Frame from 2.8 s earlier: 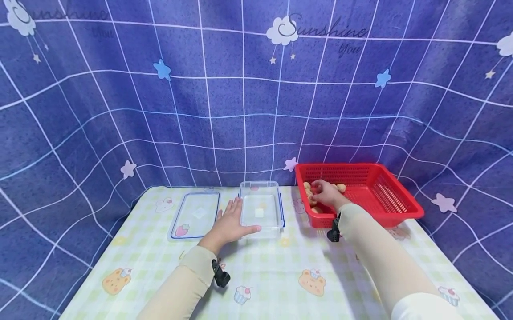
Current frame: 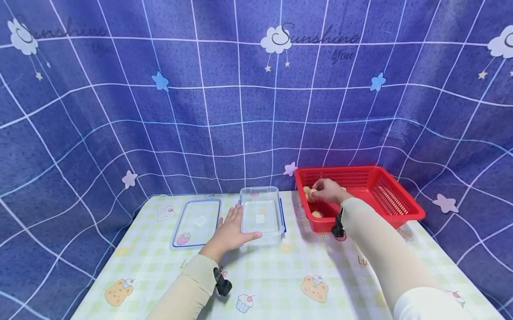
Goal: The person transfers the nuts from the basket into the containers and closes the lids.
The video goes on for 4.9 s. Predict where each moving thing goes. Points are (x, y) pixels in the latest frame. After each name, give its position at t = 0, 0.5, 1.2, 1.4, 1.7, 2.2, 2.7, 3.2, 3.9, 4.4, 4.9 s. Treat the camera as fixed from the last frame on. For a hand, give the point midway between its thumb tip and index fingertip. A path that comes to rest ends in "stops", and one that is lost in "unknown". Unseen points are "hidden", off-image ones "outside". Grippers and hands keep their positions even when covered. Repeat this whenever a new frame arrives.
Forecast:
tan walnut: (313, 193) (312, 184) (300, 179) (296, 179) (291, 178) (280, 179) (271, 181) (265, 183) (260, 189) (256, 192) (252, 194)
right hand: (307, 193) (307, 184) (295, 178) (292, 177) (285, 177) (275, 178) (266, 181) (259, 183) (255, 187) (251, 191) (247, 194)

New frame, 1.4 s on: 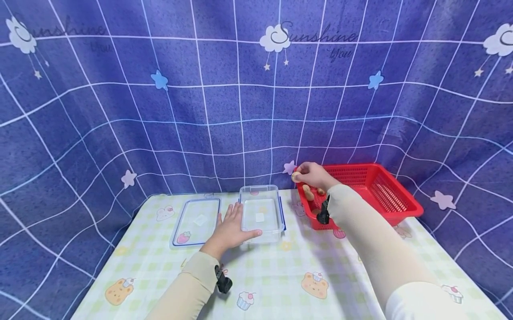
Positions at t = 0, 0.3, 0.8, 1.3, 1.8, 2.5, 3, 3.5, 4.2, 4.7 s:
tan walnut: (296, 177) (290, 176) (279, 177) (270, 179) (264, 182) (260, 187) (256, 190) (252, 193) (250, 202) (250, 202)
right hand: (291, 176) (285, 175) (274, 177) (265, 179) (259, 182) (254, 186) (250, 189) (246, 193) (245, 192) (252, 180)

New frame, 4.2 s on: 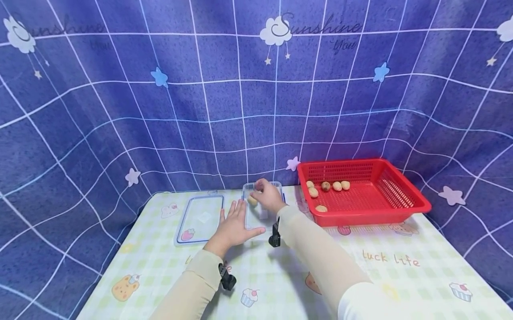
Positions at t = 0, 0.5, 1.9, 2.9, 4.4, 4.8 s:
right hand: (248, 190) (254, 178) (302, 161) (310, 176) (306, 174) (303, 181)

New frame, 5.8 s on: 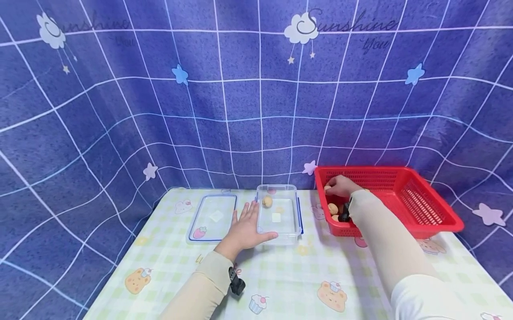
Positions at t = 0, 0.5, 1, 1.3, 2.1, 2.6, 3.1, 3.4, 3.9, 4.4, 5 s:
tan walnut: (328, 188) (330, 178) (328, 172) (322, 171) (299, 173) (289, 179) (283, 187) (281, 191) (270, 218) stops
right hand: (320, 191) (323, 178) (321, 172) (314, 170) (291, 172) (281, 178) (276, 187) (273, 189) (282, 176) (313, 166) (327, 183)

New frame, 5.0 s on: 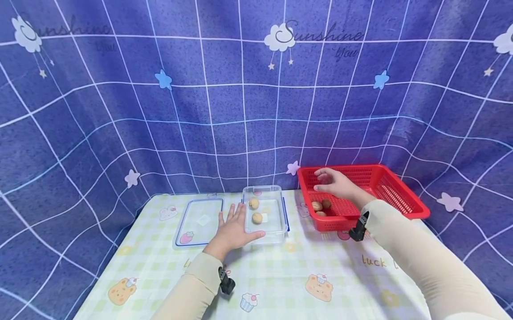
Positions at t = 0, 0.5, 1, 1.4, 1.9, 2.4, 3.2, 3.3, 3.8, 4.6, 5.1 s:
tan walnut: (321, 213) (321, 213) (321, 213) (321, 213) (321, 213) (321, 213) (319, 197) (318, 193) (313, 182) (292, 178) (281, 182)
right hand: (309, 181) (311, 193) (312, 200) (313, 203) (313, 209) (315, 215) (312, 198) (311, 194) (305, 182) (282, 178) (271, 182)

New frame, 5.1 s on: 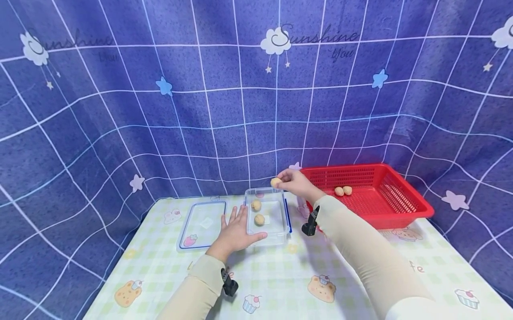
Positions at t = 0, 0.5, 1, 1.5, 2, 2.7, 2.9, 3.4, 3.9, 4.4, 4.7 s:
tan walnut: (276, 182) (270, 189) (266, 215) stops
right hand: (271, 183) (266, 189) (265, 192) (273, 181) (297, 175) (310, 183) (311, 187) (311, 193) (309, 201) (311, 208) (311, 206)

